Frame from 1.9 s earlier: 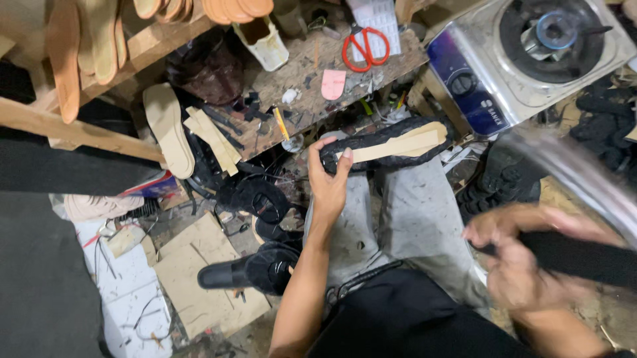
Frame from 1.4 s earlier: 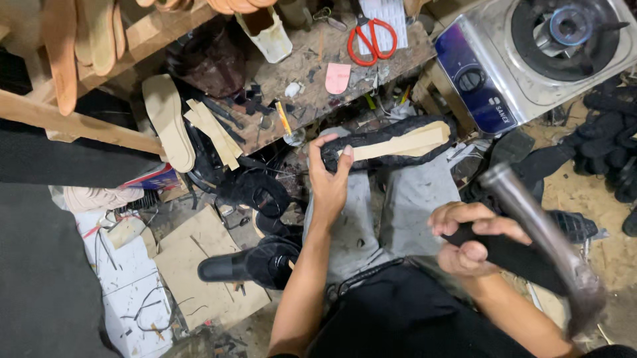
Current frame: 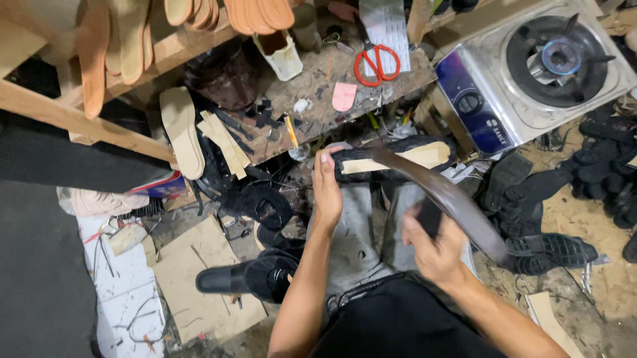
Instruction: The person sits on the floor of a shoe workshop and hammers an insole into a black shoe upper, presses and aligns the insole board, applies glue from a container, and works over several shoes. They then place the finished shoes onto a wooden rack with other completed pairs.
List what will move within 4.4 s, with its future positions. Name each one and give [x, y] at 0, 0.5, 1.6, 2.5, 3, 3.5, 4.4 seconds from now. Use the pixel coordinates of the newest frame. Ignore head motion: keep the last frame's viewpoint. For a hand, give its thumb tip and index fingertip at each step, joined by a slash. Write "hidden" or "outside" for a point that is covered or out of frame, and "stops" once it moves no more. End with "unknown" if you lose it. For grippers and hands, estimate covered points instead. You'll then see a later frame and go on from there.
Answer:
hammer with black handle: [436, 204] [437, 226] [432, 85] [383, 74] stops
black shoe on wooden last: [393, 159] [394, 163] [390, 186] [411, 141] outside outside hidden
left hand: [324, 157]/[340, 151] [325, 157]/[340, 154] [340, 196]/[334, 171] [361, 165]/[370, 150] outside outside [467, 101]/[444, 98]
right hand: [411, 223]/[414, 203] [404, 223]/[407, 211] [434, 99]/[446, 70] [442, 189]/[439, 188] unknown

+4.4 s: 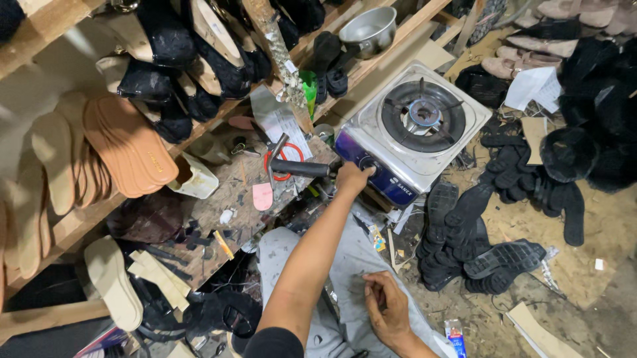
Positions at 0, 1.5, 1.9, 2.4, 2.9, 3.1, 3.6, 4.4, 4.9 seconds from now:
portable gas stove: [413, 131] [410, 134] [410, 134] [412, 131] [408, 132] [408, 132] [407, 136] [402, 139] [402, 139]
left hand: [373, 169]/[356, 170] [372, 172]/[362, 162] [375, 157]/[349, 160] [382, 163]/[360, 170] [369, 161]/[358, 168] [370, 160]/[357, 169] [367, 166]/[357, 167] [305, 271]/[300, 251] [257, 340]/[250, 325]
right hand: [369, 289]/[367, 278] [423, 176]/[442, 182] [420, 178]/[445, 179] [425, 181]/[452, 178] [407, 181]/[439, 177] [409, 179]/[440, 180] [409, 179]/[444, 178] [420, 218]/[434, 205] outside

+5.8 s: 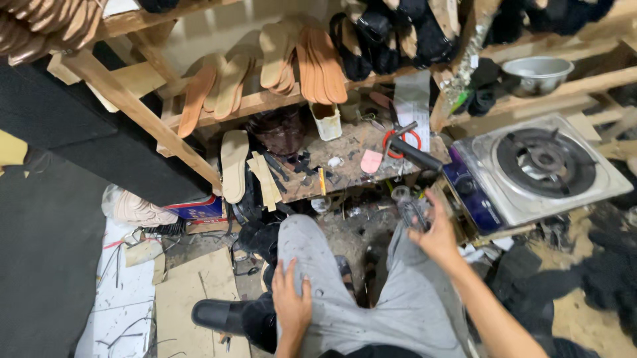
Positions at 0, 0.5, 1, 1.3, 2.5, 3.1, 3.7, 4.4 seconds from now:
black metal pincers: [410, 209] [408, 131] stops
white plastic glue container: [325, 120] [325, 120] [325, 120] [328, 119] [357, 151] [354, 148] [357, 148] [354, 143]
glue brush with red-tipped handle: hidden hidden hidden hidden [370, 130] [360, 128] [367, 136] [339, 152]
left hand: [306, 279]/[292, 259] [294, 285]/[277, 270] [339, 134]/[301, 126] [346, 111]/[315, 107] [373, 162]/[343, 157] [369, 165]/[335, 148] [363, 169]/[340, 152] [365, 159]/[355, 151]
right hand: [409, 228]/[428, 193] [416, 142]/[422, 119] [419, 254]/[421, 236] [423, 246]/[427, 230] [422, 249]/[423, 237] [386, 150]/[382, 116] [369, 158]/[370, 127] [362, 175]/[365, 146]

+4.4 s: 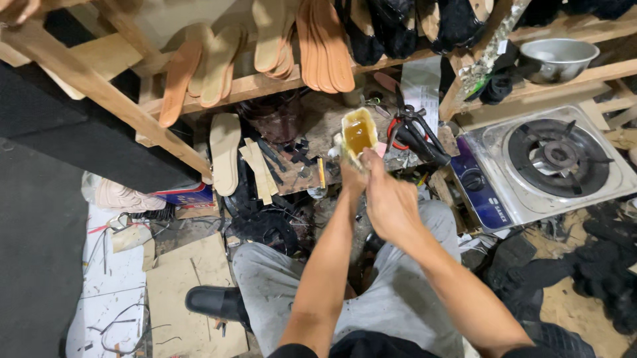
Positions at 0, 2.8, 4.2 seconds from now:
glue brush with red-tipped handle: [348, 154] [422, 124] [422, 124]
left hand: [370, 151]/[359, 141] outside outside

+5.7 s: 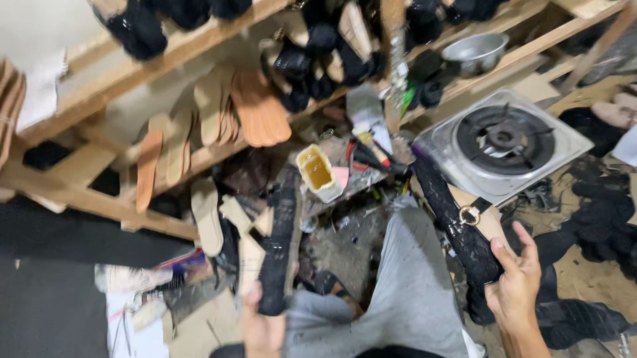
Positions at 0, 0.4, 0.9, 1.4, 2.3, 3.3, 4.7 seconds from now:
black strapped shoe on last: [274, 241] [308, 287] [260, 275] [227, 268] [190, 227] stops
black shoe with gold buckle: [463, 224] [415, 259] [375, 276] [371, 283] [264, 231] [221, 211] [221, 211]
black shoe with gold buckle: [135, 4] [135, 4] [135, 4] [135, 4] [135, 4] [135, 4] [324, 259]
left hand: [257, 287]/[263, 256] [303, 313]/[302, 302] [263, 296]/[258, 286] [233, 285]/[230, 276] [230, 279]/[218, 272] [164, 222]/[146, 203] [225, 278]/[266, 254]
right hand: [495, 242]/[513, 222] [444, 272]/[454, 249] [402, 282]/[408, 258] [398, 286]/[404, 262] [292, 223]/[294, 204] [353, 237]/[355, 218] [382, 244]/[383, 185]

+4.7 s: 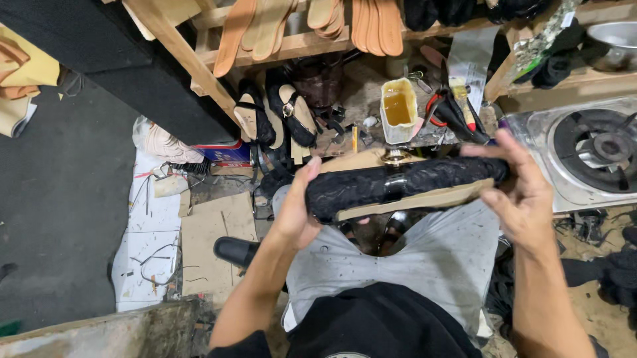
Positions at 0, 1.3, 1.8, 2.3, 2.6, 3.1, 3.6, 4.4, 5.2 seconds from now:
black shoe with gold buckle: [403, 185] [288, 205] [335, 167] [359, 173] stops
left hand: [310, 163]/[348, 159] [305, 241]/[283, 212] [344, 207]/[328, 189] [350, 221]/[349, 208] [348, 224]/[346, 211] [352, 225]/[347, 212] [355, 226]/[348, 210] [363, 222]/[349, 201] [362, 219]/[348, 199]
right hand: [484, 190]/[514, 131] [396, 117]/[408, 112] [414, 210]/[386, 169] [405, 263]/[374, 192] [399, 254]/[375, 198] [402, 251]/[377, 208] [406, 252]/[377, 213] [407, 262]/[374, 229] [396, 238]/[370, 216]

